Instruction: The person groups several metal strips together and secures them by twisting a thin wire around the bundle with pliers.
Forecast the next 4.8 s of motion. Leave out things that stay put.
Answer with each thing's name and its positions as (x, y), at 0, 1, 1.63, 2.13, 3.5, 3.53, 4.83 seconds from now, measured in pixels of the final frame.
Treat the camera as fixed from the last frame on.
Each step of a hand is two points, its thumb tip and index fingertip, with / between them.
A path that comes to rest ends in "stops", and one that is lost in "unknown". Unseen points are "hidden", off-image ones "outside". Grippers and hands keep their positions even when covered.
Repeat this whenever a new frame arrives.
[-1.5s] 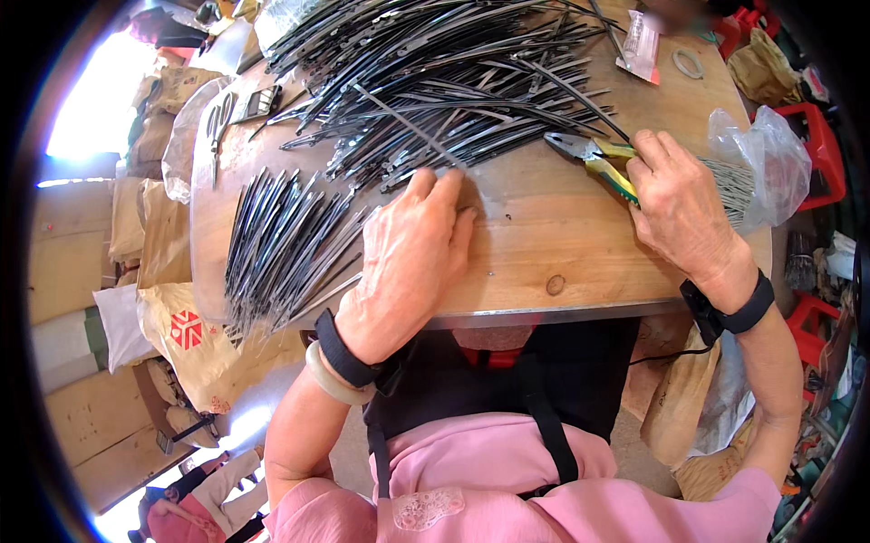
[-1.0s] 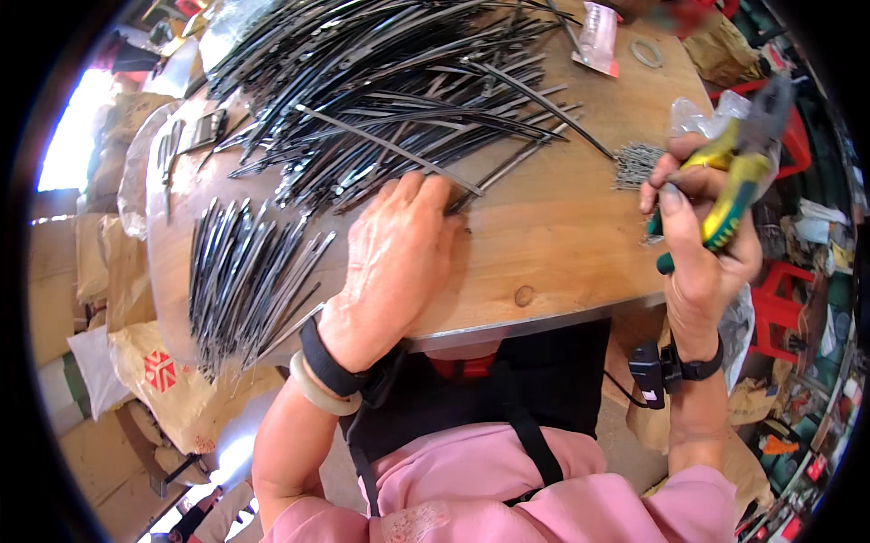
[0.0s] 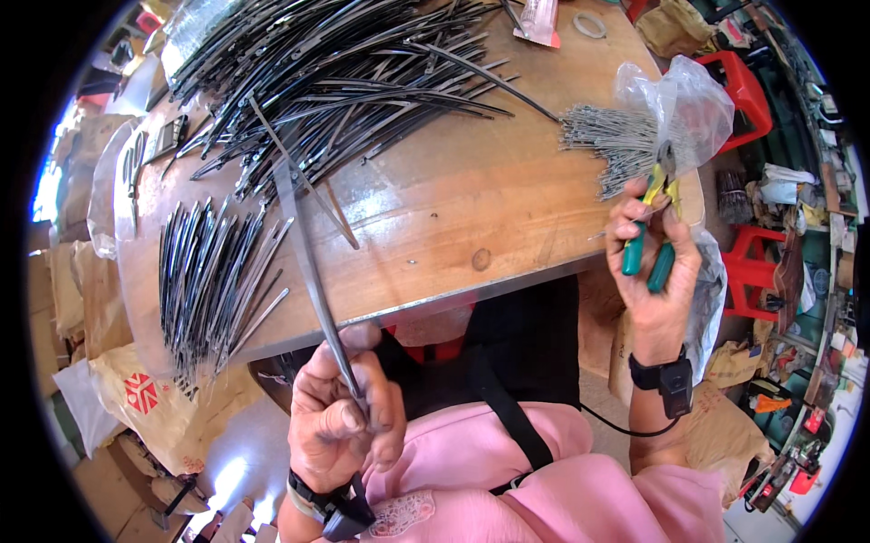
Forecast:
yellow and green pliers: (657, 206) (522, 218) (598, 200) (441, 266) (474, 315) (474, 312) (540, 138)
hinged metal strip: (326, 319) (370, 308) (408, 329) (406, 353) (423, 356) (423, 352) (329, 287)
thin silver wire: (598, 235) (389, 310) (495, 278) (439, 328) hidden hidden hidden
left hand: (371, 410)/(383, 328) (358, 319)/(369, 305) (407, 344)/(413, 325) (415, 373)/(414, 358) (398, 333)/(405, 335) (398, 331)/(404, 336) (314, 267)/(308, 237)
right hand: (671, 211)/(652, 185) (489, 284)/(488, 269) (588, 252)/(575, 237) (493, 293)/(491, 268) (500, 364)/(495, 322) (498, 365)/(494, 322) (593, 166)/(593, 148)

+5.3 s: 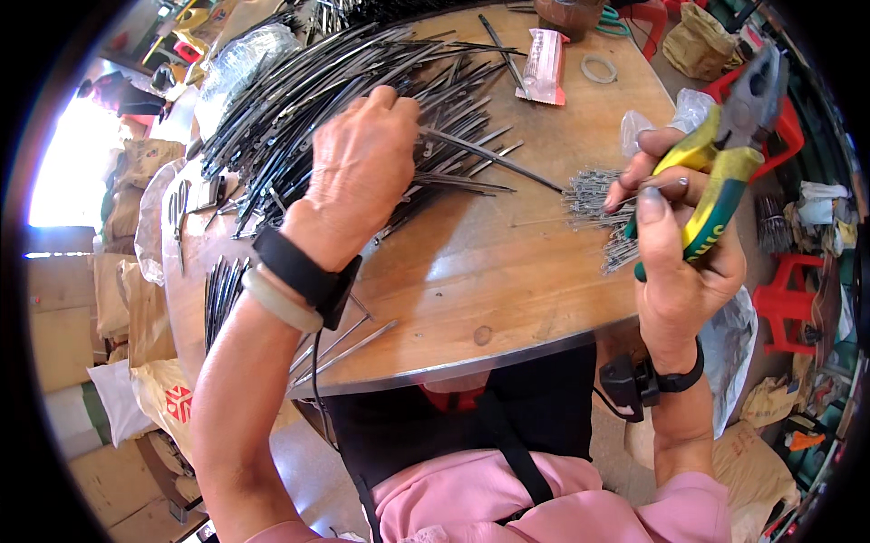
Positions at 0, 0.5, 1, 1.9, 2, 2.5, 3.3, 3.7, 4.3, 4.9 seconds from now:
yellow and green pliers: (720, 156) (707, 219) (518, 297) (600, 279) (594, 280) (572, 281) (446, 368) (418, 396) (493, 390) (425, 399)
hinged metal strip: hidden (343, 336) (385, 374) (402, 393) (409, 398) (405, 399) (410, 429) (399, 429) (416, 421) (370, 406)
thin silver wire: hidden (590, 258) (432, 368) (488, 363) (480, 375) (463, 375) (443, 407) hidden hidden hidden
left hand: (396, 129)/(398, 128) (306, 370)/(309, 358) (382, 391)/(392, 365) (410, 407)/(409, 399) (418, 414)/(416, 407) (410, 416)/(411, 405) (405, 446)/(428, 423) (430, 408)/(440, 414) (419, 409)/(419, 404) (368, 397)/(369, 393)
right hand: (646, 201)/(645, 185) (692, 246)/(685, 208) (496, 349)/(488, 328) (582, 335)/(575, 316) (563, 347)/(562, 328) (538, 338)/(536, 323) (492, 387)/(472, 373) (468, 402)/(453, 387) (508, 437)/(500, 400) (460, 427)/(448, 400)

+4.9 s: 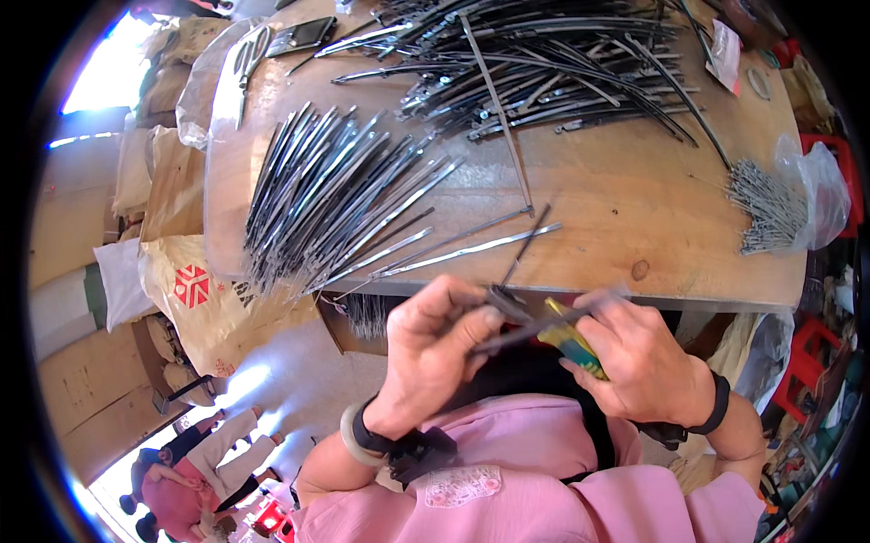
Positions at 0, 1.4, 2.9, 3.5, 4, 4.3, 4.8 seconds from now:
yellow and green pliers: (551, 329) (679, 166) (697, 258) (640, 302) (617, 294) (591, 336) (657, 324)
hinged metal strip: (496, 326) (403, 232) stops
hinged metal strip: hidden (410, 70) (546, 325) (542, 344) (543, 353) (530, 375) (558, 345)
thin silver wire: hidden hidden (615, 316) (591, 344) (586, 340) hidden hidden
left hand: (496, 313)/(497, 309) (340, 130)/(343, 109) (555, 346)/(541, 342) (542, 365)/(549, 355) (540, 367)/(555, 347) (579, 366)/(585, 356) (563, 332)/(567, 326)
right hand: (578, 369)/(585, 335) (715, 203)/(718, 190) (671, 299)/(651, 286) (640, 343)/(649, 325) (647, 327)/(647, 306) (632, 351)/(627, 333) (636, 371)/(646, 337)

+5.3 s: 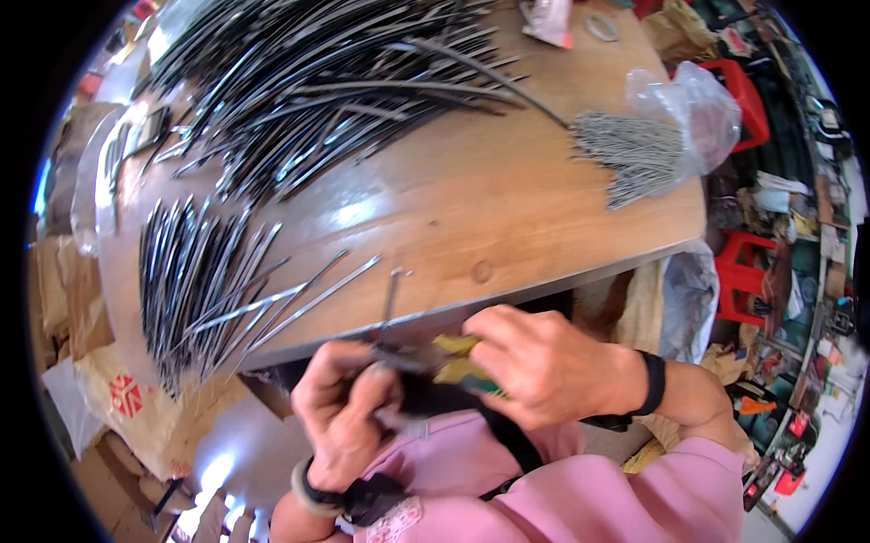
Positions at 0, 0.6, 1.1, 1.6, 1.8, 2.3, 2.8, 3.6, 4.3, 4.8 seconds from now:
yellow and green pliers: (449, 367) (571, 158) (558, 147) (758, 121) (730, 194) (685, 218) (681, 215) (613, 228) (547, 273) (448, 305)
hinged metal strip: (383, 350) (311, 320) (321, 314) stops
hinged metal strip: hidden hidden hidden hidden hidden hidden (218, 144) (337, 340) (423, 376) (424, 386)
thin silver wire: hidden hidden hidden hidden (706, 204) (605, 222) (573, 231) (511, 352) (471, 349) (449, 358)
left hand: (377, 360)/(375, 367) (260, 333)/(241, 290) (435, 60)/(454, 38) (447, 12)/outside (448, 20)/(473, 8) outside (216, 254)/(214, 227) (354, 396)/(358, 333) (433, 391)/(433, 386) (420, 402)/(428, 380)
right hand: (488, 394)/(487, 360) (621, 182)/(623, 171) (608, 170)/(607, 164) (696, 140)/(710, 129) (678, 207)/(683, 197) (685, 224)/(679, 201) (682, 223)/(676, 204) (621, 260)/(608, 245) (526, 327)/(532, 301) (510, 329)/(498, 308)

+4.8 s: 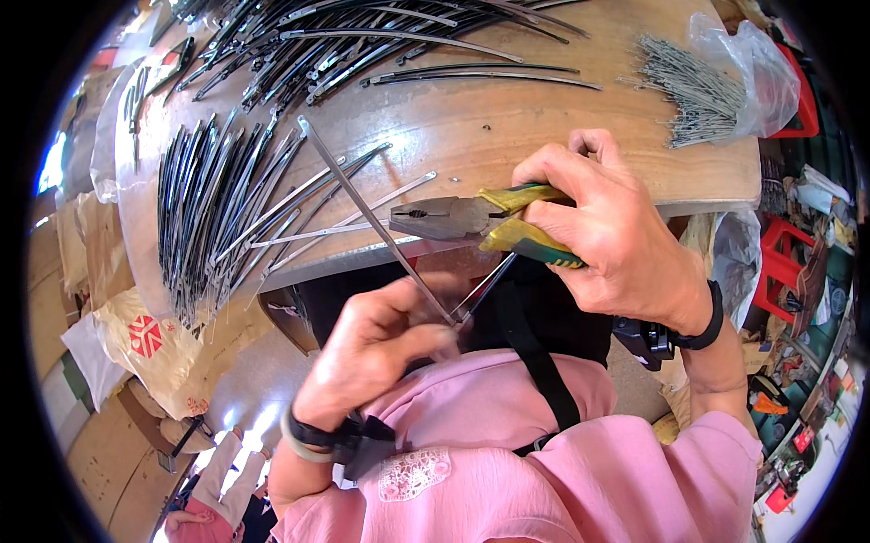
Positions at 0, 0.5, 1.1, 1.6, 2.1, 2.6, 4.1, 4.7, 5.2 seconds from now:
yellow and green pliers: (489, 221) (471, 254) (541, 269) (510, 203) (526, 100) hidden (553, 102) stops
bundle of wired metal strips: (222, 213) (222, 213) (222, 213) (222, 213) (226, 211) (233, 237) (158, 243) (237, 165) (275, 138)
hinged metal strip: (455, 315) (445, 325) (450, 309) (339, 276) hidden hidden hidden hidden hidden
left hand: (450, 333)/(460, 309) (484, 287)/(494, 293) (443, 285)/(457, 268) (303, 257)/(311, 246) (321, 260)/(293, 217) (258, 254)/(243, 232) (228, 385)/(134, 275) (243, 197)/(164, 165) (282, 210)/(173, 130)
right hand: (556, 255)/(547, 227) (545, 267)/(536, 244) (555, 320)/(551, 275) (500, 268)/(492, 208) (323, 178)/(328, 86) (166, 239)/(166, 197) (196, 363)/(118, 281) (278, 265)/(199, 149) (280, 237)/(210, 134)

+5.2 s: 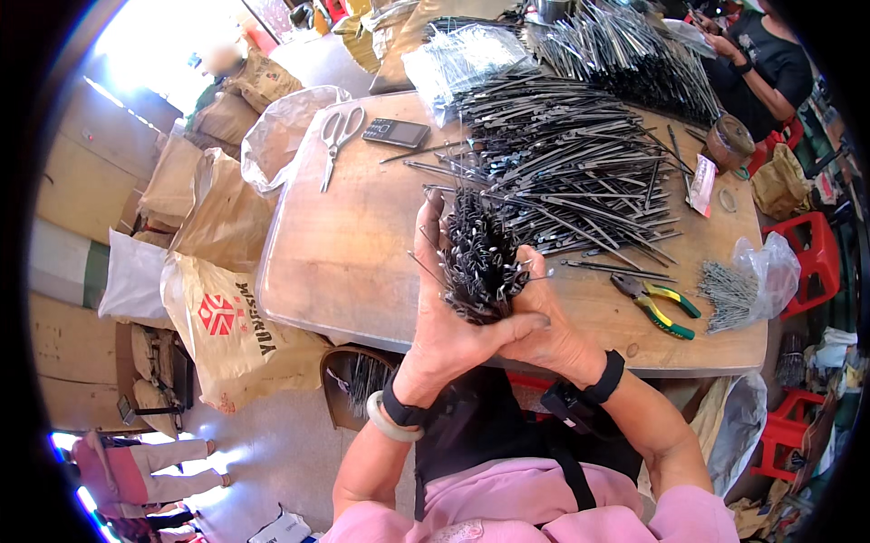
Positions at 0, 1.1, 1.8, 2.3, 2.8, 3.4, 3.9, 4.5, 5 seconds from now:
bundle of wired metal strips: (478, 258) (453, 429) (399, 409) (448, 408) (447, 411) (443, 415) (447, 425) (454, 424) (462, 421)
left hand: (538, 317)/(448, 213) (476, 469)/(487, 415) (426, 428)/(443, 372) (470, 419)/(485, 375) (472, 425)/(491, 380) (477, 437)/(487, 389) (476, 458)/(497, 406) (485, 453)/(499, 423) (498, 455)/(504, 431)
right hand: (470, 327)/(474, 237) (425, 334)/(433, 329) (471, 288)/(469, 308) (486, 283)/(475, 291) (490, 284)/(477, 296) (463, 306)/(464, 298) (490, 367)/(481, 357) (481, 274)/(460, 247) (455, 344)/(455, 319)

